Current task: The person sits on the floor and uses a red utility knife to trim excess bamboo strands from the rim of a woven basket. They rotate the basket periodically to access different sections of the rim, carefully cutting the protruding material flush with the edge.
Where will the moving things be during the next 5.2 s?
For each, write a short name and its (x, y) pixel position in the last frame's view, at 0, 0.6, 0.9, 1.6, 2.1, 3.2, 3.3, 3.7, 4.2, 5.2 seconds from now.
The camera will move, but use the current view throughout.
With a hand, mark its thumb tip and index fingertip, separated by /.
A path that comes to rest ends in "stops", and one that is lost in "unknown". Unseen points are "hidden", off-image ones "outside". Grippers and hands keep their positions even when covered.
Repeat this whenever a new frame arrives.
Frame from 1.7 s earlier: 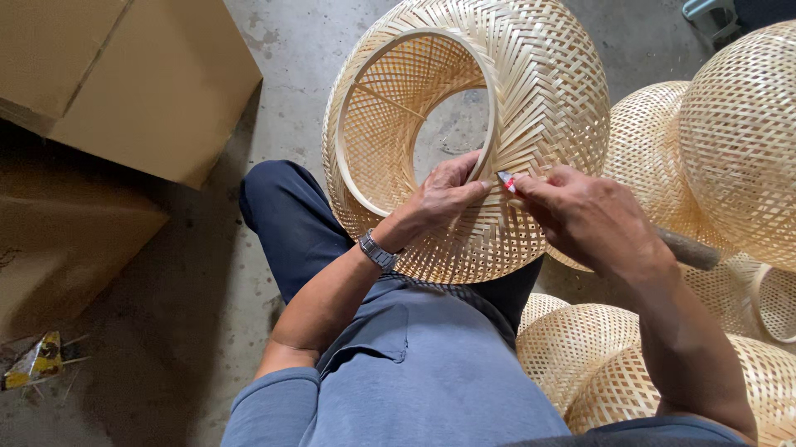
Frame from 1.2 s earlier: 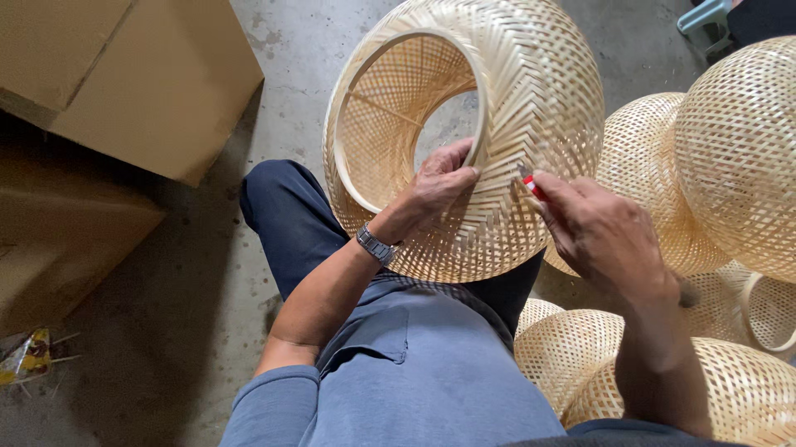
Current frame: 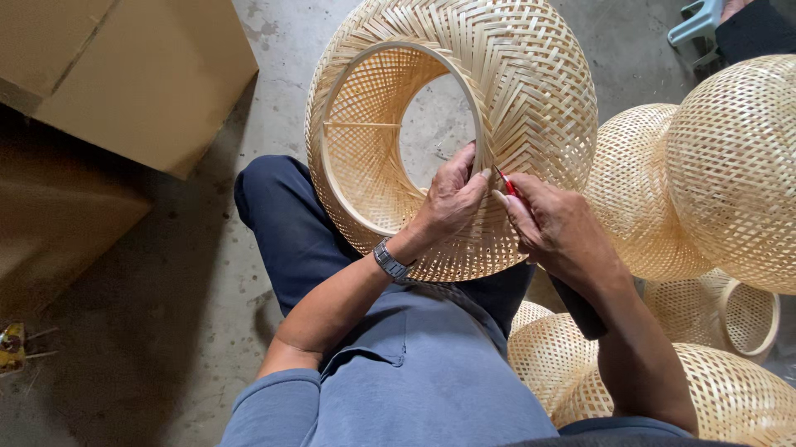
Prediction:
woven bamboo basket: (450, 132) (447, 136) (450, 136) (451, 135) (452, 135) (449, 135) (448, 134) (448, 133) (465, 142) (460, 141)
knife with red band and long dark handle: (547, 248) (576, 233) (564, 216) (591, 204) (584, 205) (592, 211) (593, 210) (611, 207) (574, 179) (561, 176)
left hand: (488, 170)/(501, 143) (485, 177)/(500, 154) (477, 166)/(489, 156) (479, 168)/(492, 161) (481, 170)/(494, 163) (483, 171)/(498, 163) (483, 172)/(497, 164) (483, 172)/(497, 163) (486, 169)/(501, 162) (485, 170)/(499, 155)
right hand: (504, 200)/(503, 191) (533, 176)/(524, 164) (535, 186)/(526, 156) (520, 193)/(508, 164) (517, 197)/(504, 173) (519, 184)/(537, 192) (525, 179)/(539, 188) (535, 184)/(553, 191) (510, 187)/(501, 159) (496, 189)/(495, 166)

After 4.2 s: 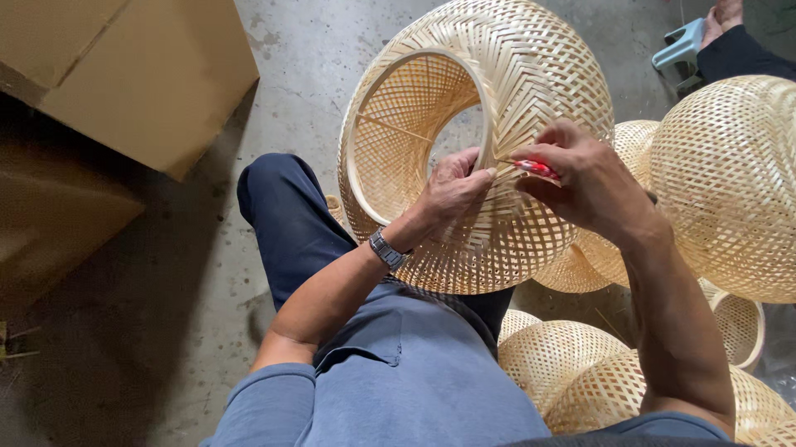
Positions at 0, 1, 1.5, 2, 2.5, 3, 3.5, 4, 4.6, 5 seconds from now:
knife with red band and long dark handle: (582, 183) (568, 180) (628, 214) (613, 231) (572, 269) (588, 271) (579, 208) (571, 183) (601, 188) (620, 217)
left hand: (495, 172)/(509, 166) (494, 172)/(508, 158) (483, 140)/(497, 161) (509, 134)/(522, 140) (505, 181)/(522, 176) (509, 193)/(501, 179) (486, 208)/(517, 183) (489, 205)/(515, 183) (490, 190)/(499, 183) (495, 182)/(490, 189)
right hand: (519, 189)/(511, 161) (505, 191)/(504, 169) (612, 177)/(616, 153) (605, 192)/(600, 196) (555, 238)/(561, 231) (578, 235)/(584, 226) (535, 200)/(529, 180) (522, 196)/(516, 180) (566, 174)/(580, 151) (586, 185)/(606, 176)

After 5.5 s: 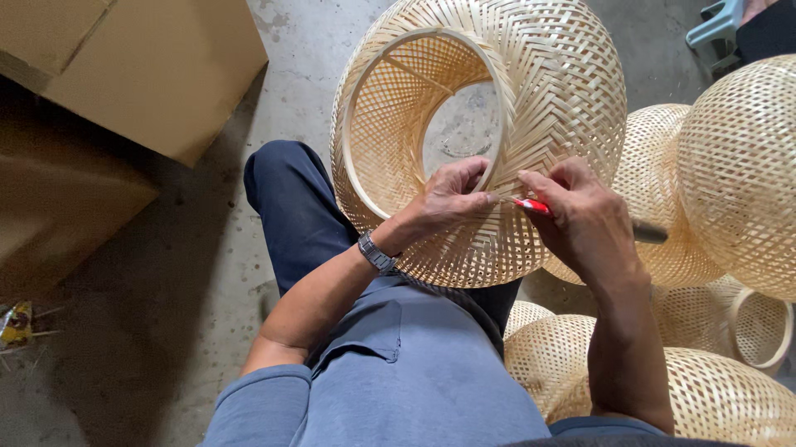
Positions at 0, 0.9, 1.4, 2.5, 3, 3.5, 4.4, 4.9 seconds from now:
woven bamboo basket: (478, 137) (473, 134) (474, 134) (490, 124) (468, 129) (473, 128) (476, 130) (481, 142)
knife with red band and long dark handle: (582, 217) (580, 209) (576, 212) (619, 231) (579, 262) (580, 263) (620, 247) (637, 227)
left hand: (494, 198)/(507, 178) (498, 199)/(503, 183) (495, 197)/(506, 177) (534, 156)/(538, 148) (503, 172)/(513, 167) (493, 142)/(515, 129) (516, 156)/(525, 116) (520, 179)/(535, 144)
right hand: (524, 203)/(520, 176) (511, 199)/(520, 183) (510, 203)/(512, 186) (608, 190)/(619, 163) (559, 231)/(587, 203) (560, 233)/(588, 204) (626, 211)/(624, 197) (572, 198)/(589, 148)

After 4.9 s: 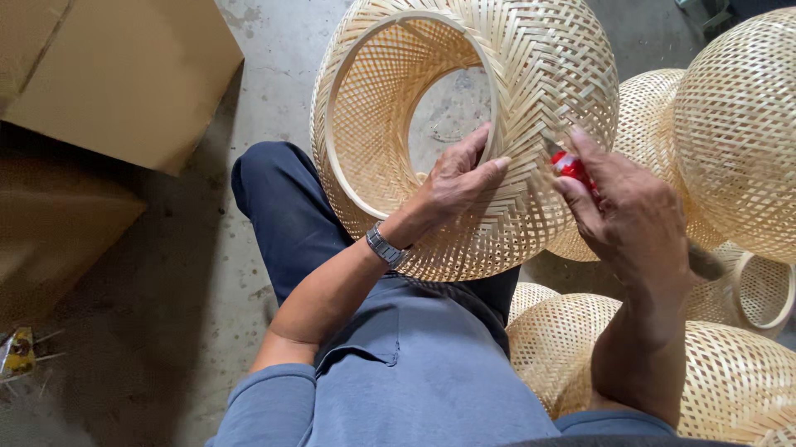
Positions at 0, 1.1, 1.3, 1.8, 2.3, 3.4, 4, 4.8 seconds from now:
woven bamboo basket: (463, 128) (456, 126) (454, 125) (454, 123) (455, 124) (463, 124) (448, 104) (456, 117)
knife with red band and long dark handle: (626, 206) (639, 216) (627, 216) (647, 221) (608, 201) (619, 199) (604, 204) (623, 209)
left hand: (505, 164)/(519, 126) (513, 180)/(524, 158) (510, 176)/(520, 155) (504, 168)/(520, 160) (504, 166)/(515, 169) (502, 166)/(513, 123) (504, 169)/(507, 146) (493, 171)/(498, 165)
right hand: (558, 181)/(573, 127) (533, 188)/(551, 165) (536, 191)/(543, 162) (552, 204)/(558, 178) (538, 206)/(540, 159) (545, 191)/(554, 141) (570, 188)/(559, 142) (530, 193)/(552, 171)

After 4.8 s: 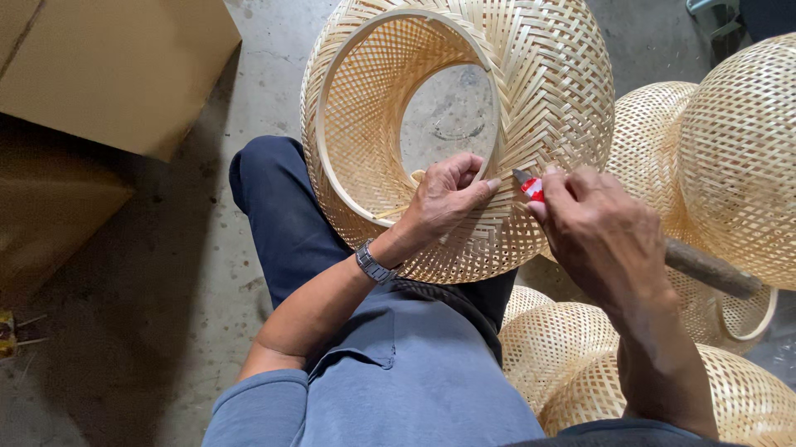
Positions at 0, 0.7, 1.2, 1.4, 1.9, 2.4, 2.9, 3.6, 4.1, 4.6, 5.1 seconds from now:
knife with red band and long dark handle: (622, 228) (628, 222) (626, 217) (615, 218) (614, 212) (645, 204) (652, 186) (648, 186) (663, 176) (658, 177) (672, 178)
right hand: (530, 207)/(552, 186) (529, 204)/(549, 179) (524, 198)/(544, 176) (528, 197)/(525, 171) (530, 196)/(520, 175) (543, 208)/(527, 180) (540, 187)/(549, 180) (538, 195)/(560, 187) (548, 182)/(556, 183) (538, 187)/(545, 184) (547, 175)/(566, 177)

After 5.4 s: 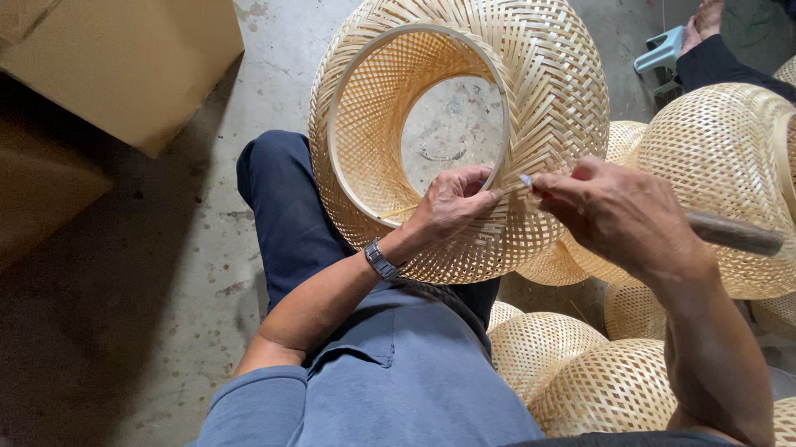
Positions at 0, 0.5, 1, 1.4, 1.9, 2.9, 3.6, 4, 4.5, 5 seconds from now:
knife with red band and long dark handle: (641, 214) (620, 227) (615, 227) (610, 234) (605, 233) (635, 238) (659, 229) (647, 238) (609, 252) (627, 240)
left hand: (498, 193)/(509, 183) (498, 193)/(505, 188) (500, 192)/(502, 191) (499, 191)/(505, 181) (501, 188)/(521, 149) (505, 193)/(522, 156) (512, 195)/(528, 158) (518, 179)/(522, 172) stops
right hand: (544, 208)/(535, 188) (534, 208)/(524, 186) (535, 210)/(524, 193) (527, 208)/(522, 187) (531, 187)/(527, 159) (548, 199)/(553, 190) (551, 196)/(560, 197) (561, 198)/(554, 185) (530, 205)/(535, 180) (541, 202)/(540, 174)

